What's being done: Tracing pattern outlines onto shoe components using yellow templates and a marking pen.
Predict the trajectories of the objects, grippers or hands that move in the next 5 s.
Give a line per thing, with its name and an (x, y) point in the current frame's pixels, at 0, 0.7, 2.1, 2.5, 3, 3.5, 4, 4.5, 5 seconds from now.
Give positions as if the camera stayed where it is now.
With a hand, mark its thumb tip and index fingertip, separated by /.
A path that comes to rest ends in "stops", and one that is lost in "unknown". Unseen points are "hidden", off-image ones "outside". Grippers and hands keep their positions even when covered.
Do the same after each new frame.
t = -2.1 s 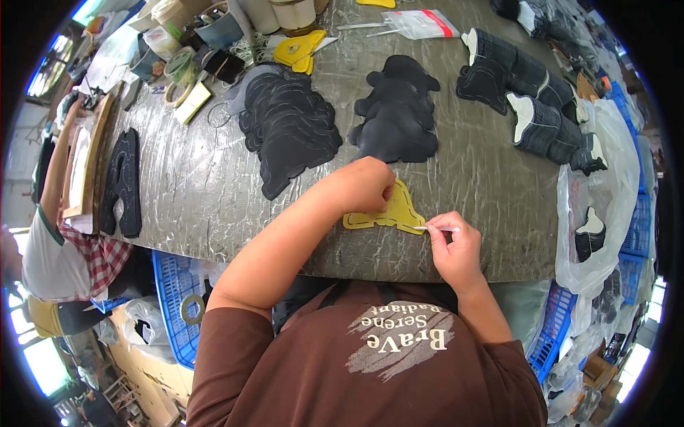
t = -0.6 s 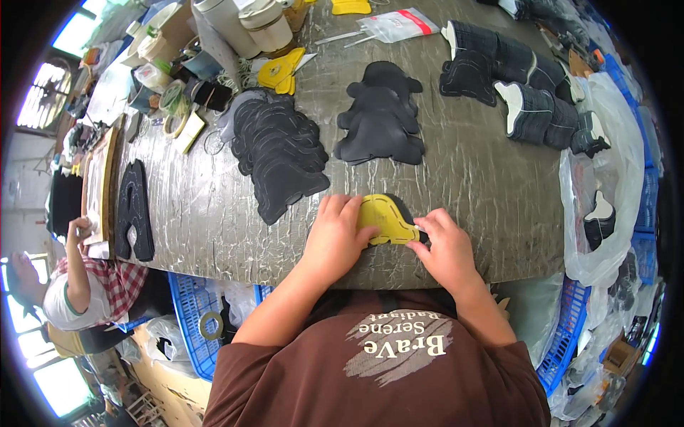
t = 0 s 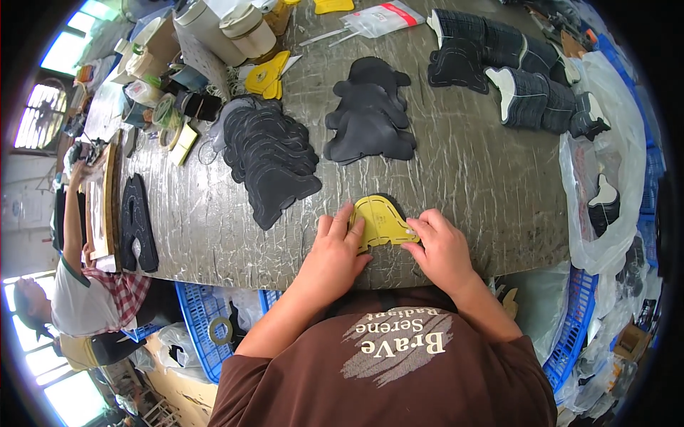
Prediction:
white marking pen: (411, 232) (412, 231) (396, 208) (372, 219) (378, 200) (389, 182) (399, 182) (406, 186) (425, 206)
left hand: (362, 257)/(359, 220) (363, 249)/(363, 232) (402, 282)/(384, 237) (403, 284)/(385, 246) (404, 281)/(385, 238) stops
right hand: (406, 249)/(410, 224) (409, 246)/(412, 225) (383, 213)/(389, 208) (366, 225)/(366, 221) (371, 203)/(376, 200) (378, 185)/(385, 182) (390, 183)/(396, 181) (399, 185)/(404, 183) (417, 205)/(421, 205)

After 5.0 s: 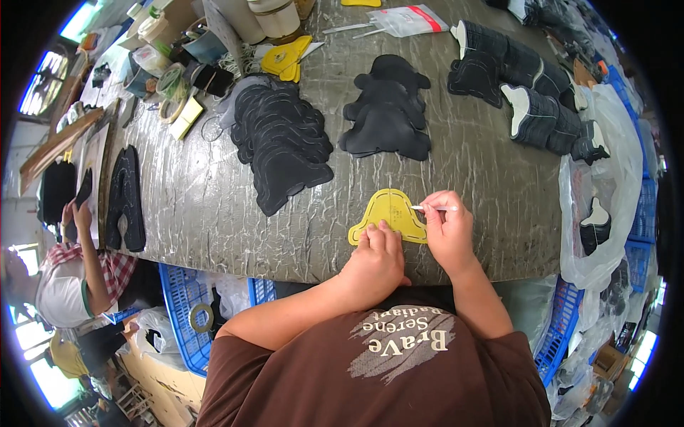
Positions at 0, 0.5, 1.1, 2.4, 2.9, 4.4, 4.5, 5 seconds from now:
yellow pattern template: (390, 216) (390, 215) (400, 215) (391, 216) (391, 216) (376, 200) (331, 172) (334, 199)
white marking pen: (433, 208) (446, 236) (437, 245) (392, 236) (417, 228) (417, 138) (413, 136) (425, 206)
black shoe component: hidden hidden hidden hidden hidden (374, 218) (338, 188) (284, 169)
black shoe component: (385, 133) (385, 133) (385, 133) (385, 133) (385, 133) (384, 132) (384, 130) (390, 206)
left hand: (401, 282)/(392, 234) (400, 281)/(391, 235) (387, 245)/(382, 229) (384, 224)/(384, 210) (381, 222)/(384, 210) (360, 201)/(352, 176) (315, 175)/(300, 163) (321, 185)/(315, 173)
right hand: (425, 207)/(429, 206) (440, 232)/(445, 233) (435, 244)/(442, 245) (386, 237)/(394, 235) (405, 228)/(412, 228) (415, 154)/(421, 142) (410, 156)/(418, 139) (410, 219)/(420, 202)

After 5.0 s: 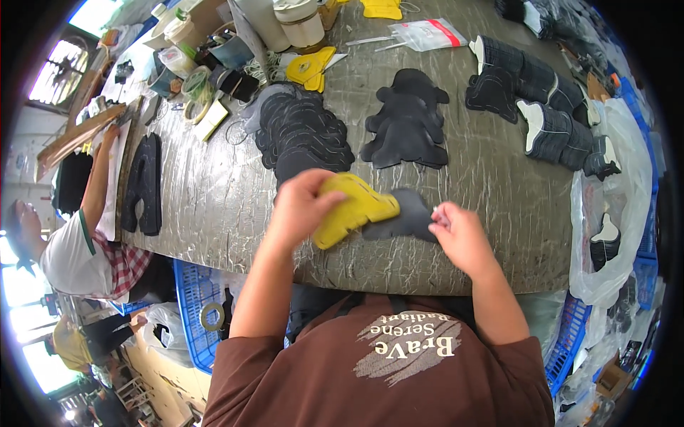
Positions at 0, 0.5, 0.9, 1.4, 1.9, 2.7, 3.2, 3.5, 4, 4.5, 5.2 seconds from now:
yellow pattern template: (352, 208) (400, 221) (398, 223) (398, 224) (400, 222) (379, 232) (389, 223) (398, 222) stops
white marking pen: (439, 218) (428, 233) (426, 238) (427, 236) (428, 234) (388, 224) (397, 204) (406, 190) (418, 186) (431, 193) (454, 236)
black shoe component: (406, 217) (399, 244) hidden hidden hidden hidden hidden hidden hidden hidden hidden
left hand: (339, 194)/(334, 182) (377, 249)/(377, 222) (374, 254)/(376, 238) (376, 254)/(378, 240) (392, 265)/(399, 238) (410, 290)/(395, 256) (411, 284)/(399, 239) stops
right hand: (425, 230)/(435, 214) (420, 253)/(429, 231) (420, 252)/(427, 233) unknown

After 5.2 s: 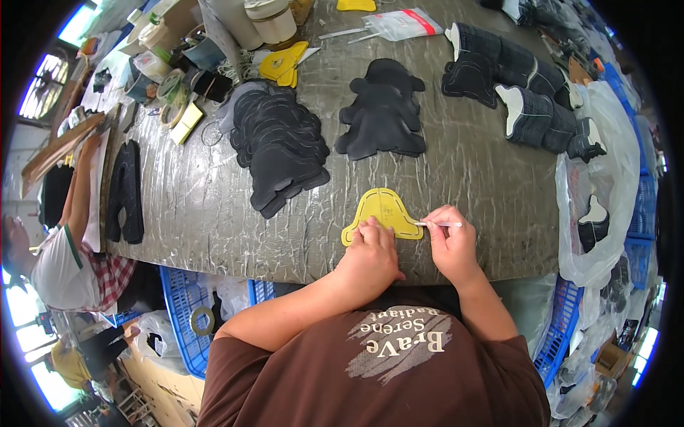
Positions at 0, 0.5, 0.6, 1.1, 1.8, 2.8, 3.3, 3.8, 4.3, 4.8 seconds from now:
yellow pattern template: (383, 212) (382, 212) (385, 211) (391, 210) (389, 210) (385, 217) (386, 218) (389, 217) (330, 190) (260, 158)
white marking pen: (437, 224) (438, 242) (438, 241) (381, 238) (378, 238) (406, 230) (419, 230) (437, 229) (410, 133) (418, 148)
black shoe component: hidden hidden hidden hidden hidden hidden hidden hidden (329, 210) (288, 173)
left hand: (395, 277)/(384, 231) (393, 272)/(380, 234) (385, 252)/(376, 234) (375, 220)/(376, 210) (376, 222)/(376, 211) (373, 221)/(373, 212) (373, 221)/(374, 212) (375, 220)/(379, 198) (315, 188)/(310, 166) (234, 147)/(234, 145)
right hand: (427, 223)/(432, 224) (430, 239)/(435, 240) (430, 238)/(435, 239) (373, 239)/(381, 237) (368, 241)/(374, 240) (396, 230)/(403, 229) (410, 230)/(417, 230) (430, 227)/(435, 227) (406, 157)/(414, 139) (407, 166)/(420, 151)

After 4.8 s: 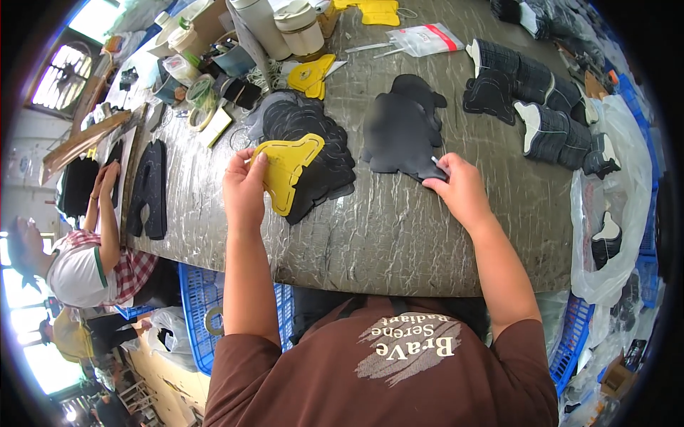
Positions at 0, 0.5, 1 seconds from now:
yellow pattern template: (286, 167) (366, 223) (385, 208)
white marking pen: (438, 163) (435, 168) (443, 202)
black shoe component: (402, 147) (405, 162) (414, 187)
left hand: (261, 155)/(261, 153) (354, 206)/(352, 206) (380, 181)/(378, 187)
right hand: (428, 181)/(440, 166) (437, 183)/(441, 177) (443, 210)/(447, 203)

